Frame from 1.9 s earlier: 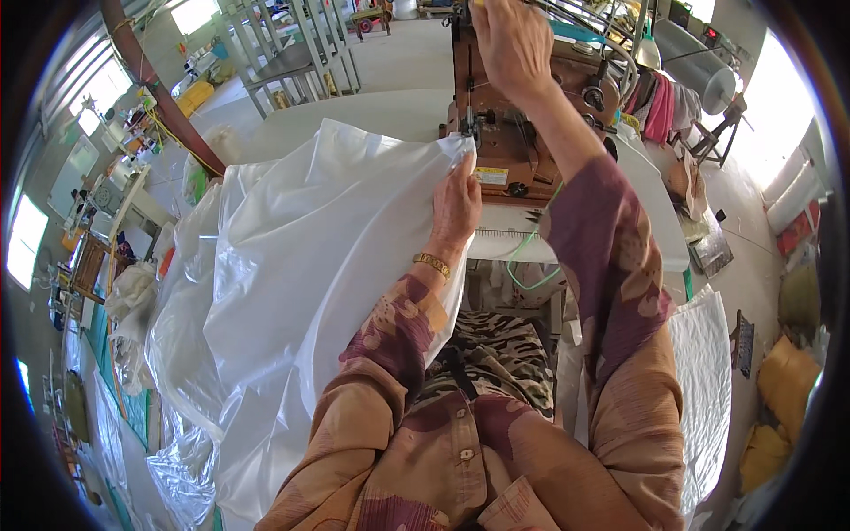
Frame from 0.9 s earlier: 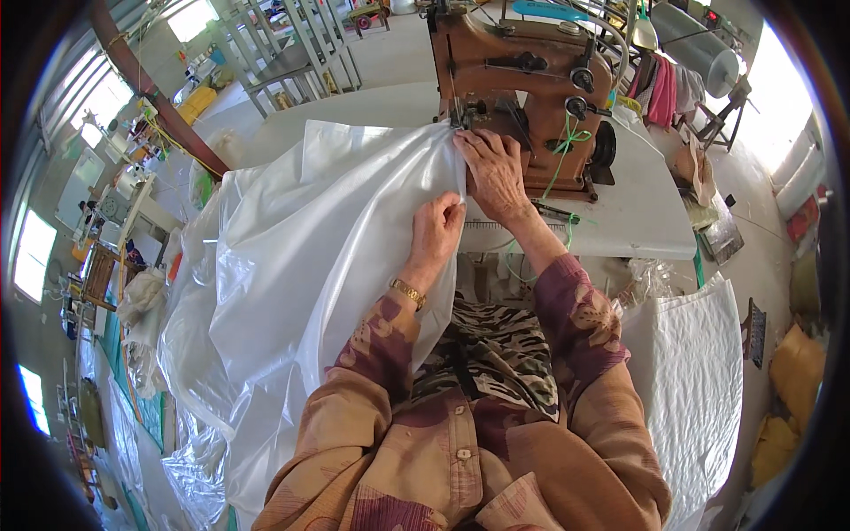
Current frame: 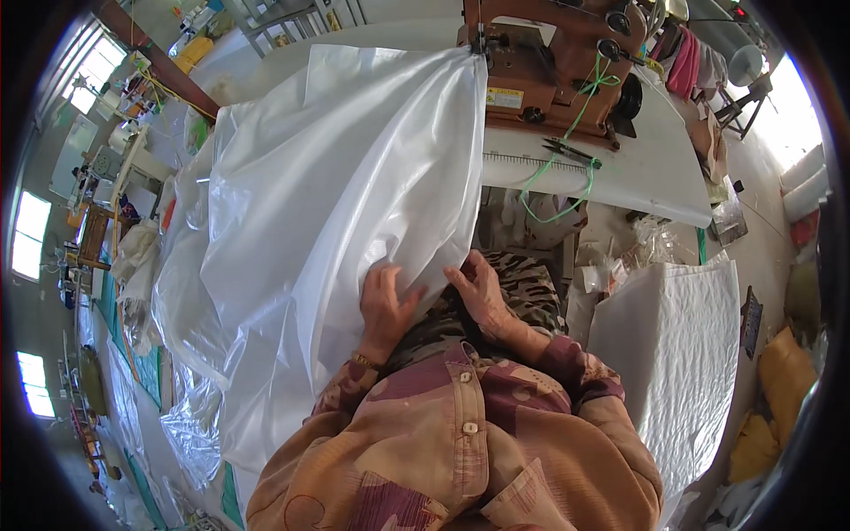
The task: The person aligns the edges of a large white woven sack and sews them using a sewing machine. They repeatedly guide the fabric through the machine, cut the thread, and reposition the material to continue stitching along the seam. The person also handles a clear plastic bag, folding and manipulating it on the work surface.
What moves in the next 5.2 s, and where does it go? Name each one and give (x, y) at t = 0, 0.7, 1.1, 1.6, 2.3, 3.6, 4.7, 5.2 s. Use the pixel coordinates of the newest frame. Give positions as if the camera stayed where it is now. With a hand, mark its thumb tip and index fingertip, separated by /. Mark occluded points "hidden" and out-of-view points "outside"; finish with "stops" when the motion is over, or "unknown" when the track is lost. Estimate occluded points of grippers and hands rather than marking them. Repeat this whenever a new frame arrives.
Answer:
large white woven sack: (332, 206) (330, 230) (332, 225) (335, 238) (338, 236) (324, 225) (318, 206) (312, 235)
left hand: (419, 287)/(398, 270) (341, 350)/(344, 354) (367, 332)/(360, 313) (392, 284)/(389, 283) (415, 290)/(418, 288) (425, 282)/(421, 284) (411, 276)/(409, 278) (409, 280)/(403, 249)
right hand: (445, 269)/(452, 261) (510, 269)/(513, 267) (413, 319)/(409, 310) (446, 265)/(445, 254) (411, 325)/(422, 321) (427, 326)/(433, 317) (419, 214)/(417, 209) (432, 211)/(424, 198)

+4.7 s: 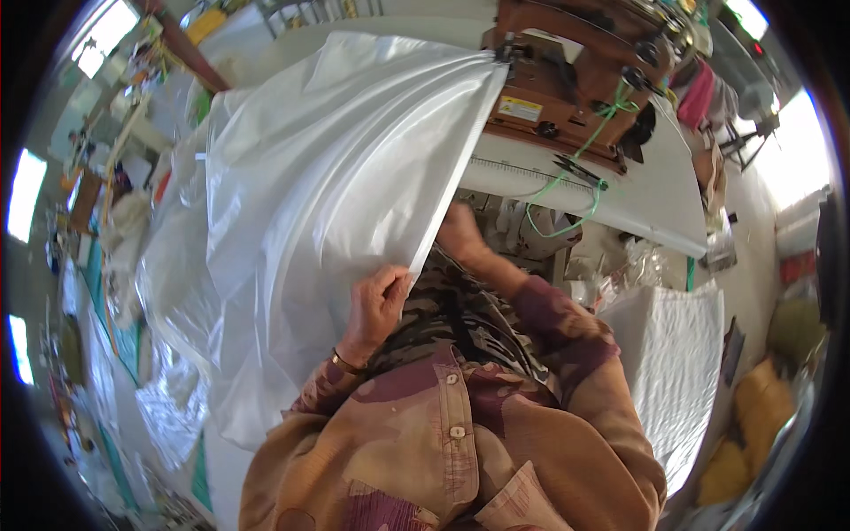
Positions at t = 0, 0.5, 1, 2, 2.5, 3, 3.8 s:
large white woven sack: (325, 192) (316, 222) (310, 230) (314, 215) (308, 206) (309, 211) (363, 148)
left hand: (412, 276)/(409, 277) (412, 280)/(409, 249) (426, 258)/(415, 244) (419, 260)/(419, 226) (402, 256)/(401, 222) (400, 255)/(402, 226) (458, 263)/(472, 244)
right hand: (424, 213)/(422, 207) (443, 213)/(437, 199) (438, 231)/(435, 218) (461, 175)/(477, 142) (483, 128)/(500, 97) (484, 104)/(485, 79) (505, 107)/(502, 84)

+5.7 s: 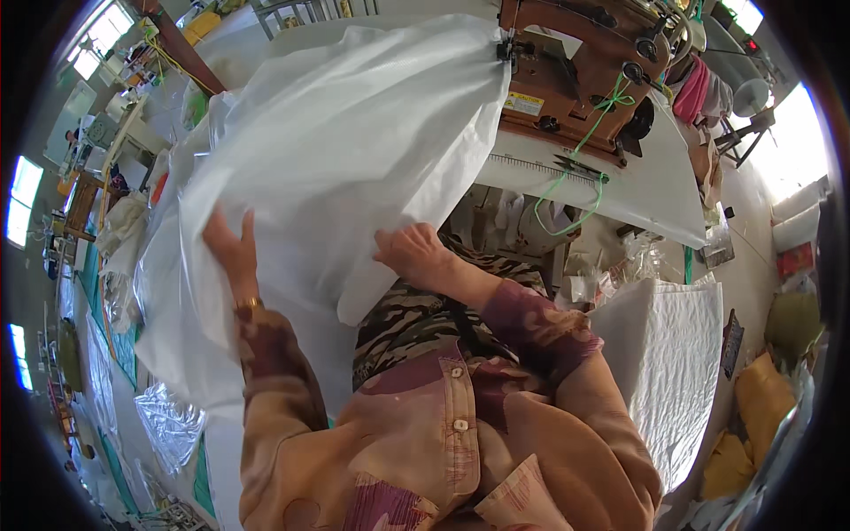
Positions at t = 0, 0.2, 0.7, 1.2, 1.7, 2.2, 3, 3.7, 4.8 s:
large white woven sack: (332, 173) (334, 174) (348, 197) (345, 183) (343, 186) (358, 194) (346, 178) (347, 197) (337, 143)
left hand: (246, 212)/(217, 202) (281, 190)/(254, 169) (393, 250)/(382, 238) (370, 270)/(366, 267) (316, 333)/(323, 330) (424, 241)/(428, 204) (429, 188)/(426, 197) (465, 212)/(466, 206) (424, 219)/(416, 220)
right hand: (378, 257)/(385, 242) (402, 282)/(421, 284) (502, 304)/(519, 308) (420, 271)/(425, 260) (405, 283)/(394, 302) (394, 324)/(393, 303) (493, 269)/(499, 269) (452, 281)/(470, 285) (374, 220)/(374, 201)

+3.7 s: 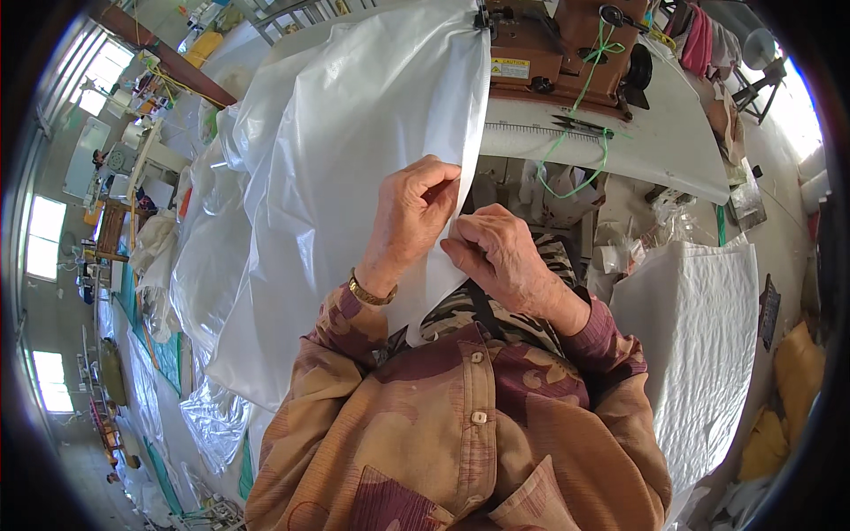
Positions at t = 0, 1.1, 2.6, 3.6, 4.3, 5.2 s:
large white woven sack: (339, 179) (337, 134) (334, 209) (348, 161) (339, 137) (342, 163)
left hand: (457, 180)/(457, 174) (426, 194)/(418, 196) (435, 197)/(430, 167) (467, 184)/(474, 169) (488, 64)/(485, 55) (354, 276)/(355, 270)
right hand: (450, 250)/(469, 252) (385, 202)/(383, 184) (451, 167)/(439, 159) (484, 90)/(482, 78) (496, 75)/(489, 46) (471, 140)/(467, 141)

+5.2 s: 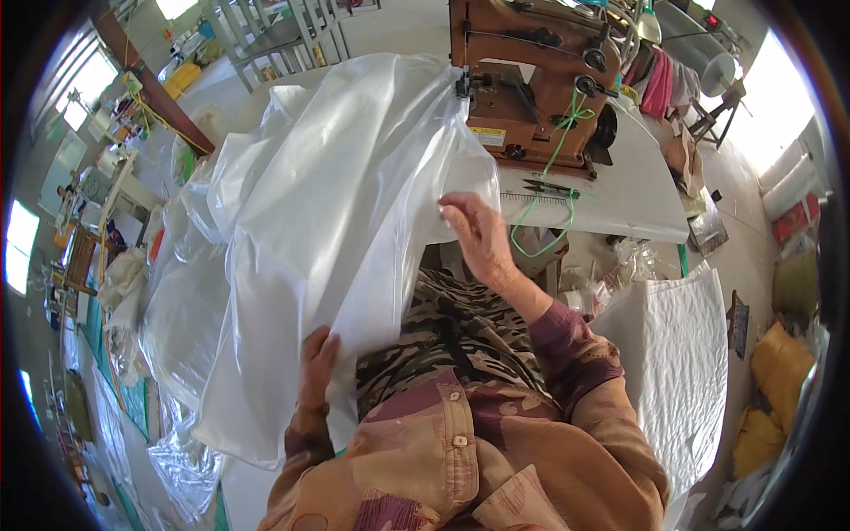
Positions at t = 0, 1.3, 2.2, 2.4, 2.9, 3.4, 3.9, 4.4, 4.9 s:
large white woven sack: (319, 226) (328, 233) (319, 251) (310, 263) (310, 272) (293, 225) (309, 246) (305, 267) (307, 287)
left hand: (332, 338)/(333, 332) (383, 286)/(378, 289) (419, 287)/(418, 289) (420, 286)/(424, 277) (412, 276)/(419, 279) (365, 244)/(353, 255) (391, 286)/(386, 284) (425, 302)/(422, 287) (407, 283)/(425, 271)
right hand: (448, 211)/(444, 210) (416, 251)/(413, 247) (447, 279)/(458, 263) (431, 286)/(432, 271) (422, 310)/(406, 284) (424, 230)/(423, 214) (394, 249)/(386, 242) (437, 271)/(421, 259) (452, 269)/(432, 258)

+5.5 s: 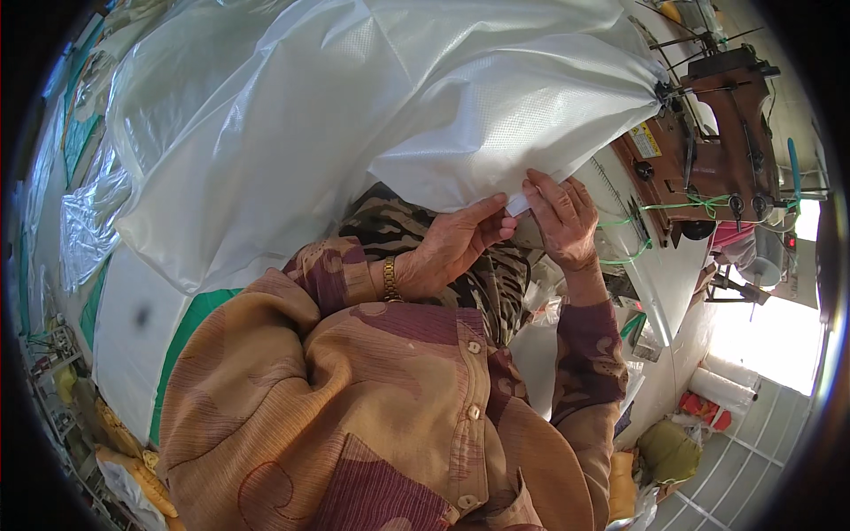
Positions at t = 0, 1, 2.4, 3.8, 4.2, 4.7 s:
large white woven sack: (359, 113) (350, 116) (345, 124) (450, 72) (475, 39) (484, 34)
left hand: (497, 194)/(505, 205) (498, 192)/(502, 204) (506, 191)/(505, 209) (509, 217)/(526, 211) (501, 197)/(506, 198) (512, 165)/(509, 169)
right hand: (532, 207)/(531, 183) (529, 216)/(520, 202) (528, 213)/(520, 194) (573, 175)/(571, 165) (556, 170)/(571, 165) (591, 140)/(607, 136)

